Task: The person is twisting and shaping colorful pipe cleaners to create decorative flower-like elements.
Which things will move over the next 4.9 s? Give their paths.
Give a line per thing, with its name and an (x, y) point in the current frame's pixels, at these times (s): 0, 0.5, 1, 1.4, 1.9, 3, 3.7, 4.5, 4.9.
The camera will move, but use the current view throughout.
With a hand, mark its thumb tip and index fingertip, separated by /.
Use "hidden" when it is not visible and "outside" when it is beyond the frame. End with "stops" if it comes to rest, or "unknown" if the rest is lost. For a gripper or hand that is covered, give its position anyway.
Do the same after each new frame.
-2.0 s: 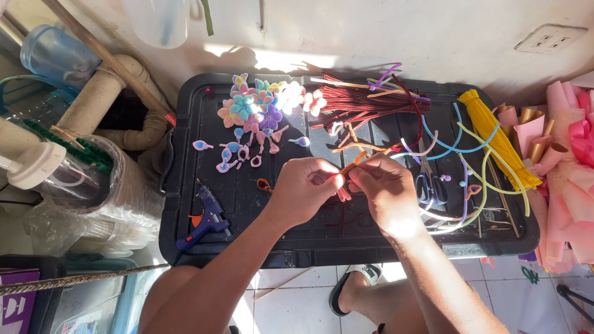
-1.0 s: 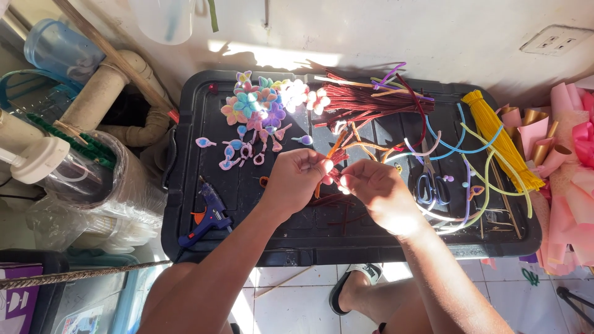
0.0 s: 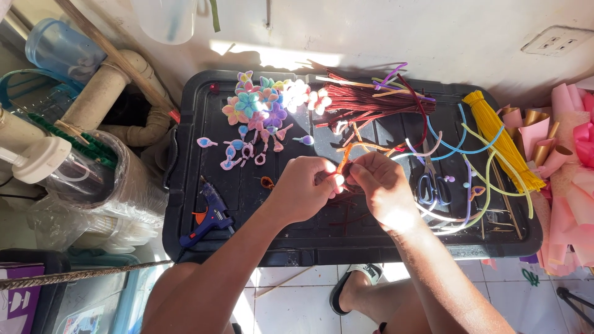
orange and dark red pipe cleaner piece: (341, 167) (331, 160) (327, 163) (334, 167) (343, 162) (331, 161) (301, 167) (296, 166) (296, 164)
left hand: (336, 174)/(340, 186) (332, 165)/(334, 168) (330, 161)/(334, 164) (336, 167)/(340, 169) (340, 173)/(344, 178) (325, 173)/(329, 183) (294, 172)/(292, 180) stops
right hand: (351, 168)/(349, 170) (346, 167)/(346, 160) (343, 170)/(343, 165) (352, 169)/(348, 173) (355, 169)/(354, 168) (340, 167)/(338, 174) (314, 180)/(313, 171) (308, 183)/(305, 168) (307, 183)/(301, 167)

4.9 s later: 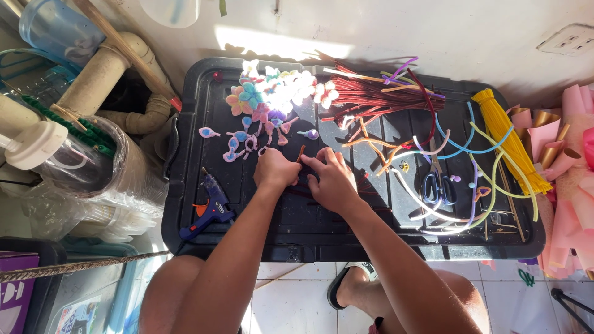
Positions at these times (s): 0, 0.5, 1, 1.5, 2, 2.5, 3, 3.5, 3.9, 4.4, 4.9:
orange and dark red pipe cleaner piece: (300, 159) (299, 160) (301, 157) (296, 166) (300, 167) (302, 168) (303, 168) (305, 167) (305, 169) stops
left hand: (296, 165)/(293, 176) (296, 165)/(286, 167) (303, 174)/(295, 176) (289, 170)/(292, 169) (292, 168)/(294, 171) (294, 170)/(294, 172) (298, 167)/(299, 167) (299, 164)/(298, 164) (301, 170)/(299, 167) (296, 165)/(300, 163) (290, 154)/(293, 150)
right hand: (310, 179)/(305, 162) (307, 174)/(310, 172) (304, 173)/(310, 172) (305, 171)/(309, 171) (304, 171)/(309, 171) (308, 172)/(308, 168) (308, 176)/(306, 166) (308, 178)/(308, 168) (308, 175)/(307, 170) (306, 168)/(314, 170) (308, 173)/(319, 172)

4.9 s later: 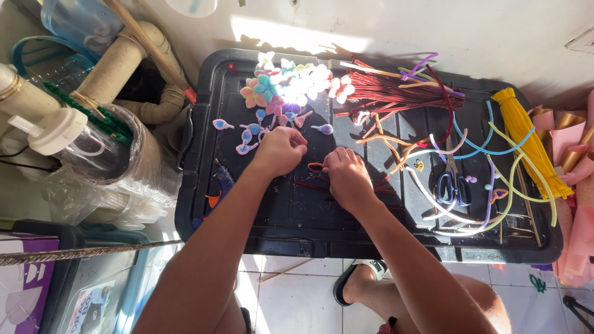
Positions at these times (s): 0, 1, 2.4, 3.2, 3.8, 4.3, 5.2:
orange and dark red pipe cleaner piece: (317, 167) (346, 159) (353, 152) (356, 156) (356, 148) (370, 160) (373, 165)
left hand: (305, 148)/(307, 144) (341, 160)/(339, 174) (343, 157)/(348, 178) (340, 162)/(336, 181) (346, 155)/(340, 175) (364, 164)/(367, 181) (363, 169)/(363, 192)
right hand: (321, 168)/(332, 168) (352, 160)/(353, 159) (358, 154)/(359, 158) (361, 162)/(365, 138) (366, 155)/(358, 145) (376, 158)/(359, 141) (362, 165)/(350, 146)

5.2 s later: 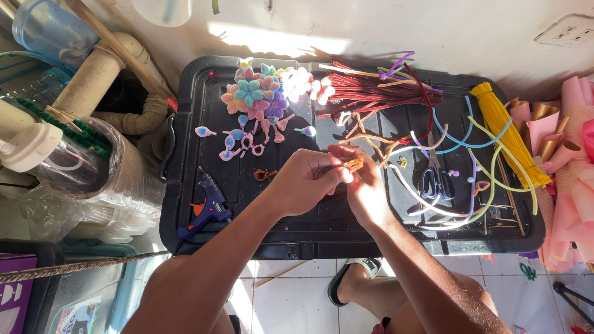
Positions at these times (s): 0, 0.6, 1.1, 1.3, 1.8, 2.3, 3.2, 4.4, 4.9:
orange and dark red pipe cleaner piece: (352, 165) (348, 165) (305, 154) (308, 153) (314, 154) (318, 167) (320, 179) (328, 193) (336, 183)
left hand: (341, 169)/(342, 192) (329, 169)/(327, 188) (293, 155)/(304, 167) (298, 156)/(309, 166) (305, 158)/(316, 165) (317, 166)/(318, 185) (312, 178)/(317, 180) (324, 197)/(329, 197) (330, 182)/(330, 192)
right hand: (341, 165)/(329, 147) (336, 169)/(331, 147) (313, 163)/(306, 141) (314, 161)/(312, 154) (322, 155)/(329, 157) (327, 172)/(315, 155) (327, 181)/(331, 199) (325, 194)/(341, 211) (340, 177)/(339, 188)

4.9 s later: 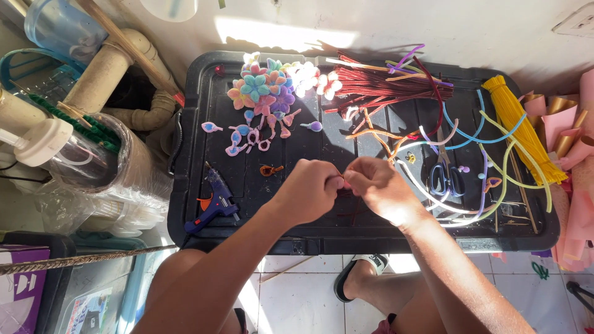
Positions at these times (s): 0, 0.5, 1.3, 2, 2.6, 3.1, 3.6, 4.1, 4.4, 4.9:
orange and dark red pipe cleaner piece: (343, 178) (340, 155) (335, 163) (336, 158) (336, 157) (325, 172) (314, 189) (313, 183) (315, 186) (328, 171)
left hand: (336, 177)/(336, 188) (330, 160)/(338, 173) (335, 168)/(338, 176) (331, 159)/(340, 164) (322, 161)/(332, 171) (318, 174)/(322, 187) (312, 191)/(315, 202) (309, 180)/(313, 187) (313, 185)/(307, 202) (320, 168)/(315, 190)
right hand: (346, 172)/(346, 183) (340, 161)/(339, 161) (338, 158)/(336, 161) (344, 151)/(340, 155) (339, 159)/(344, 163) (328, 174)/(320, 156) (315, 196)/(315, 201) (317, 185)/(318, 186) (318, 188)/(321, 192) (333, 176)/(329, 166)

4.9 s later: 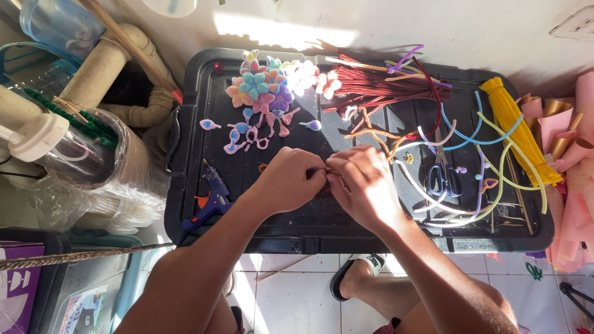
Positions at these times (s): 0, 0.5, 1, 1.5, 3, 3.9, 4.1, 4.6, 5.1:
orange and dark red pipe cleaner piece: (328, 170) (335, 184) (343, 172) (349, 167) (327, 173) (343, 182) (338, 179) (341, 180) (328, 167)
left hand: (320, 167)/(314, 188) (327, 179)/(318, 197) (332, 180)/(345, 192) (334, 166)/(341, 169) (324, 173)/(329, 175) (339, 184)/(336, 190) (334, 177)/(336, 184) (336, 181)/(340, 188) (326, 168)/(332, 175)
right hand: (333, 174)/(328, 164) (342, 182)/(343, 183) (343, 168)/(342, 176) (343, 167)/(338, 171) (332, 172)/(332, 180) (347, 181)/(347, 186) (345, 177)/(344, 185) (347, 178)/(345, 177) (335, 172)/(328, 164)

